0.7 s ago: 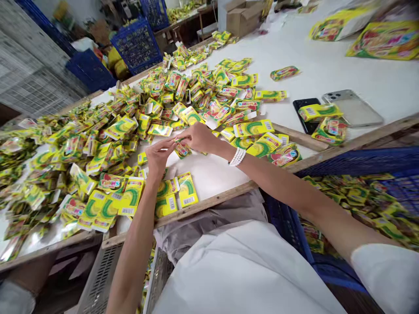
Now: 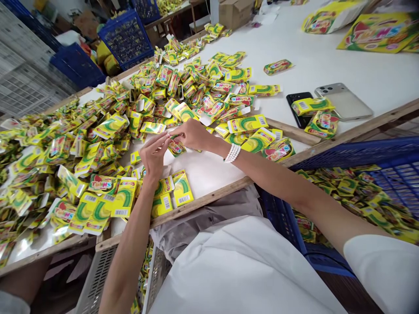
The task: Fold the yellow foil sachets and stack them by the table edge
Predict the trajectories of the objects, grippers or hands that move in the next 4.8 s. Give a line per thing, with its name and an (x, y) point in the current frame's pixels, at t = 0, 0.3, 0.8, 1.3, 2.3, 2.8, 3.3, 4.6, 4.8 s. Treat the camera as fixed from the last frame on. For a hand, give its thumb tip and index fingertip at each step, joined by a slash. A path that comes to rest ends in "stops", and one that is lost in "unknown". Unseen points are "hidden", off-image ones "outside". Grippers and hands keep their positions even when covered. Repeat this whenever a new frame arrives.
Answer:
yellow foil sachet: (175, 145) (175, 145) (180, 143) (190, 131) hidden hidden hidden hidden hidden
yellow foil sachet: (136, 157) (136, 157) (136, 157) (136, 157) (133, 160) (140, 145) (176, 147) (174, 144) (175, 147)
left hand: (170, 136)/(171, 135) (167, 136)/(169, 136) (161, 133)/(167, 131) (175, 144)/(177, 143) (154, 151)/(158, 143) (130, 141)/(130, 130) (159, 134)/(141, 123) (174, 142)/(171, 136) (176, 143)/(170, 133)
right hand: (179, 136)/(168, 136) (179, 136)/(168, 136) (174, 135)/(177, 135) (180, 117)/(188, 117) (180, 139)/(168, 136) (176, 145)/(164, 135) (173, 138)/(164, 125) (166, 123)/(164, 119) (169, 124)/(173, 128)

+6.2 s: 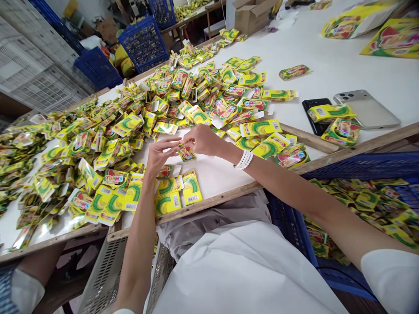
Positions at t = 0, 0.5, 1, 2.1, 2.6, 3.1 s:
yellow foil sachet: (186, 152) (187, 151) hidden (309, 122) stops
left hand: (181, 149)/(180, 143) (182, 147)/(180, 136) (157, 142)/(150, 130) (145, 151)/(136, 137) (137, 156)/(133, 141) (136, 139)/(119, 134)
right hand: (187, 142)/(182, 146) (188, 145)/(193, 147) (192, 106)/(190, 75) (194, 139)/(184, 138) (193, 141)/(184, 141) (190, 145)/(179, 138)

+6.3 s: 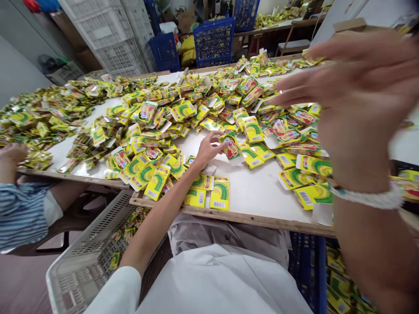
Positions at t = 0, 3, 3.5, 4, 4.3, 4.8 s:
yellow foil sachet: (230, 146) (225, 141) (226, 144) (224, 145) (218, 144) (228, 151)
left hand: (231, 143)/(222, 137) (233, 139)/(219, 127) (235, 142)/(222, 129) (233, 142)/(220, 131) (228, 140)/(212, 133) (235, 147)/(219, 142)

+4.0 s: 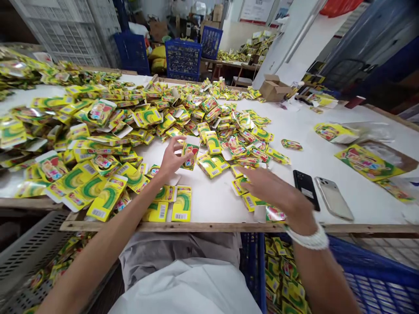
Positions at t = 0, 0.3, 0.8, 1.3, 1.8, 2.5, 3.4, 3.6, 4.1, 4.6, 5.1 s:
yellow foil sachet: (190, 154) (184, 154) (193, 161) (196, 160) (197, 163) (191, 156) stops
left hand: (197, 153)/(186, 141) (193, 151)/(179, 142) (199, 157)/(185, 152) (204, 158)/(189, 153) (200, 151)/(194, 150) (192, 150)/(189, 146) (191, 148)/(187, 147) (191, 148)/(186, 149) (192, 150)/(185, 151) (192, 147)/(187, 148) (190, 150)/(186, 152)

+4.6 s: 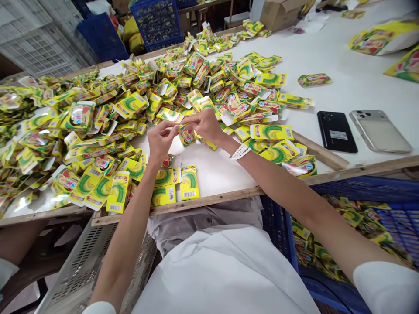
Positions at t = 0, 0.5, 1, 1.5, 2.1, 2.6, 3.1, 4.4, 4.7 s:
yellow foil sachet: (208, 141) (208, 141) (208, 141) (208, 141) (202, 134) (185, 114) (185, 136) (191, 133) (190, 133)
left hand: (180, 124)/(178, 127) (180, 128)/(178, 132) (189, 134)/(183, 124) (176, 129)/(173, 122) (196, 149)/(197, 135) (176, 123)/(168, 115) (179, 123)/(176, 124) (189, 134)/(184, 126) (188, 131)/(185, 128)
right hand: (188, 125)/(179, 126) (186, 127)/(178, 129) (188, 128)/(189, 129) unknown

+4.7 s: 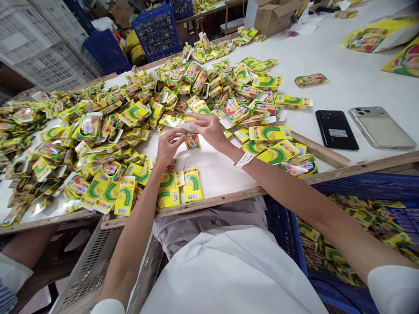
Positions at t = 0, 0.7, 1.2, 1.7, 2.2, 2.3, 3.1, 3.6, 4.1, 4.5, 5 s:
yellow foil sachet: (191, 138) (191, 142) (190, 142) (190, 142) (191, 144) (191, 144) (191, 144) (191, 144) (193, 143) (216, 50) hidden
right hand: (186, 126)/(184, 119) (187, 134)/(186, 125) (188, 135)/(185, 132) unknown

